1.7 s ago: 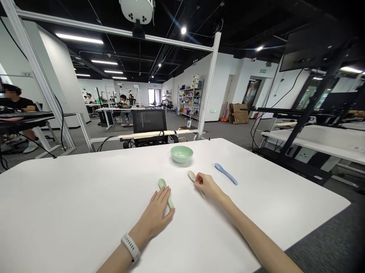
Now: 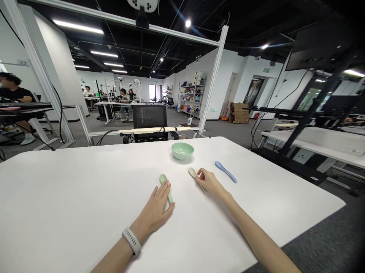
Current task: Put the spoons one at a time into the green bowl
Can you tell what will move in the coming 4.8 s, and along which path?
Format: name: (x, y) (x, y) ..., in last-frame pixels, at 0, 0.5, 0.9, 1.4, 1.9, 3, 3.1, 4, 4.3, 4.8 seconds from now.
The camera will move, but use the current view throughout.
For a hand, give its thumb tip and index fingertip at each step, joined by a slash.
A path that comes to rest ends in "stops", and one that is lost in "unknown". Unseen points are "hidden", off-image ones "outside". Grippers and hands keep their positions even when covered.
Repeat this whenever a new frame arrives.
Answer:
beige plastic spoon: (195, 177) (195, 177) (195, 176) (197, 180) (197, 180) (197, 180) (197, 180) (182, 151) (182, 151) (186, 153)
left hand: (174, 203)/(173, 184) (174, 203)/(173, 184) (174, 202)/(171, 185) (138, 180)/(136, 165) (82, 196)/(80, 185) (85, 197)/(83, 188) stops
right hand: (195, 177)/(198, 178) (195, 175)/(199, 177) (196, 176)/(198, 177) (202, 168)/(199, 168) (201, 169)/(197, 164) (199, 167)/(199, 169) (195, 172)/(199, 173) (185, 150)/(184, 152) (184, 149)/(184, 152) (202, 166)/(198, 163)

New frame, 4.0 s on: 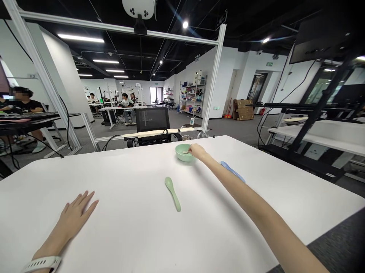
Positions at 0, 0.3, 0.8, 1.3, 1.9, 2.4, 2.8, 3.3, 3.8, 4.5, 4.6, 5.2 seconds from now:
green plastic spoon: (173, 193) (173, 193) (173, 193) (173, 193) (173, 193) (173, 193) (173, 193) (173, 193) (173, 193) (174, 184) (184, 174) (226, 171)
beige plastic spoon: (186, 152) (186, 153) (190, 155) (190, 155) (187, 154) (198, 171) (199, 179) (204, 183) stops
blue plastic spoon: (232, 170) (232, 170) (232, 170) (232, 170) (232, 170) (232, 170) (232, 170) (227, 167) (186, 175) (167, 193) (169, 193) (172, 191)
left hand: (94, 202)/(93, 193) (94, 202)/(92, 193) (95, 202)/(93, 193) (95, 202)/(92, 193) (95, 202)/(93, 193) (95, 202)/(93, 193) (95, 202)/(92, 193) (96, 199)/(94, 189) (168, 187)/(169, 199) (167, 185)/(165, 197) (169, 185)/(168, 197) (167, 184)/(168, 193)
right hand: (189, 152)/(189, 154) (188, 151)/(188, 154) (207, 168)/(204, 165) (207, 162)/(204, 160) (187, 155)/(187, 154) (200, 170)/(201, 169) (201, 178)/(207, 189) (226, 169)/(228, 166) (189, 181)/(187, 184) (178, 191)/(172, 180) (187, 181)/(184, 171) (228, 175)/(224, 169)

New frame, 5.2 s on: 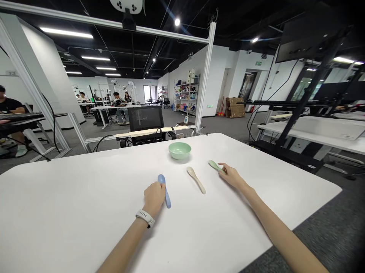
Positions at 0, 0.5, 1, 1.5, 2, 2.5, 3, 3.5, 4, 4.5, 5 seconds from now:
beige plastic spoon: (196, 180) (196, 180) (196, 180) (196, 180) (196, 180) (196, 180) (196, 180) (196, 180) (196, 180) (193, 177) (187, 146)
left hand: (160, 184)/(162, 192) (161, 182)/(161, 190) (161, 182)/(161, 190) (161, 183)/(162, 191) (161, 183)/(161, 190) (161, 182)/(162, 190) (148, 177)/(150, 186) (96, 200)/(97, 193) (95, 202)/(94, 192) stops
right hand: (219, 171)/(216, 165) (220, 170)/(218, 170) (220, 170)/(219, 169) (221, 170)/(219, 169) (221, 171)/(219, 169) (221, 170)/(219, 169) (220, 165)/(220, 164) (198, 169)/(193, 166) (198, 170)/(193, 167) (194, 172)/(196, 171) (191, 149)/(189, 148)

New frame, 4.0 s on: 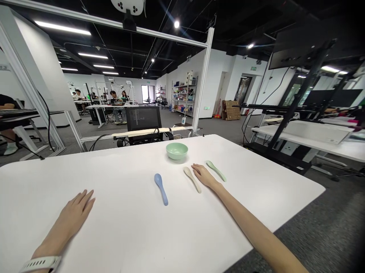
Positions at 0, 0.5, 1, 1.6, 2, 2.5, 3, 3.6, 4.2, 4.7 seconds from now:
green plastic spoon: (216, 170) (216, 170) (216, 170) (216, 170) (216, 170) (216, 170) hidden hidden (214, 169) (193, 176)
beige plastic spoon: (192, 179) (190, 176) (186, 146) (176, 152) (180, 153) (180, 153) (180, 153) (177, 146) (218, 159) (196, 163)
right hand: (195, 170)/(190, 167) (191, 172)/(193, 171) (189, 149)/(187, 149) (180, 150)/(180, 150) (195, 163)/(191, 159) (196, 172)/(193, 169) (186, 148)/(183, 148) (180, 147)/(179, 146) (217, 169)/(219, 167) (196, 176)/(200, 174)

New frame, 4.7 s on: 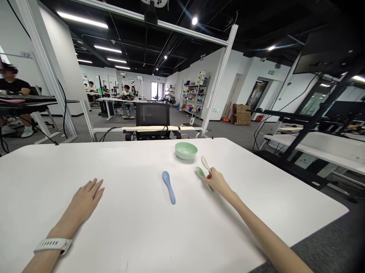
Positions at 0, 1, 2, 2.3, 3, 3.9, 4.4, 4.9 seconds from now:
beige plastic spoon: (206, 165) (203, 166) (223, 171) (223, 170) (224, 171) (224, 170) (227, 175) (227, 175)
right hand: (205, 178)/(209, 176) (201, 180)/(204, 178) (225, 170)/(225, 174) (224, 170)/(225, 175) (223, 168)/(224, 176) (224, 169)/(225, 169) (204, 171)/(200, 169) (205, 171)/(200, 169)

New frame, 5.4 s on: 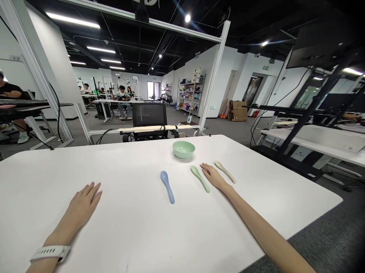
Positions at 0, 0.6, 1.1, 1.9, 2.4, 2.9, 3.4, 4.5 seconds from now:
beige plastic spoon: (225, 171) (223, 169) (202, 146) (188, 151) (188, 151) (188, 151) (185, 151) (221, 166)
right hand: (203, 169)/(199, 167) (224, 171)/(226, 173) (202, 146)/(204, 150) (196, 144)/(196, 146) (203, 171)/(199, 169) (204, 159)/(200, 159) (186, 150)/(187, 150) (227, 168)/(223, 169)

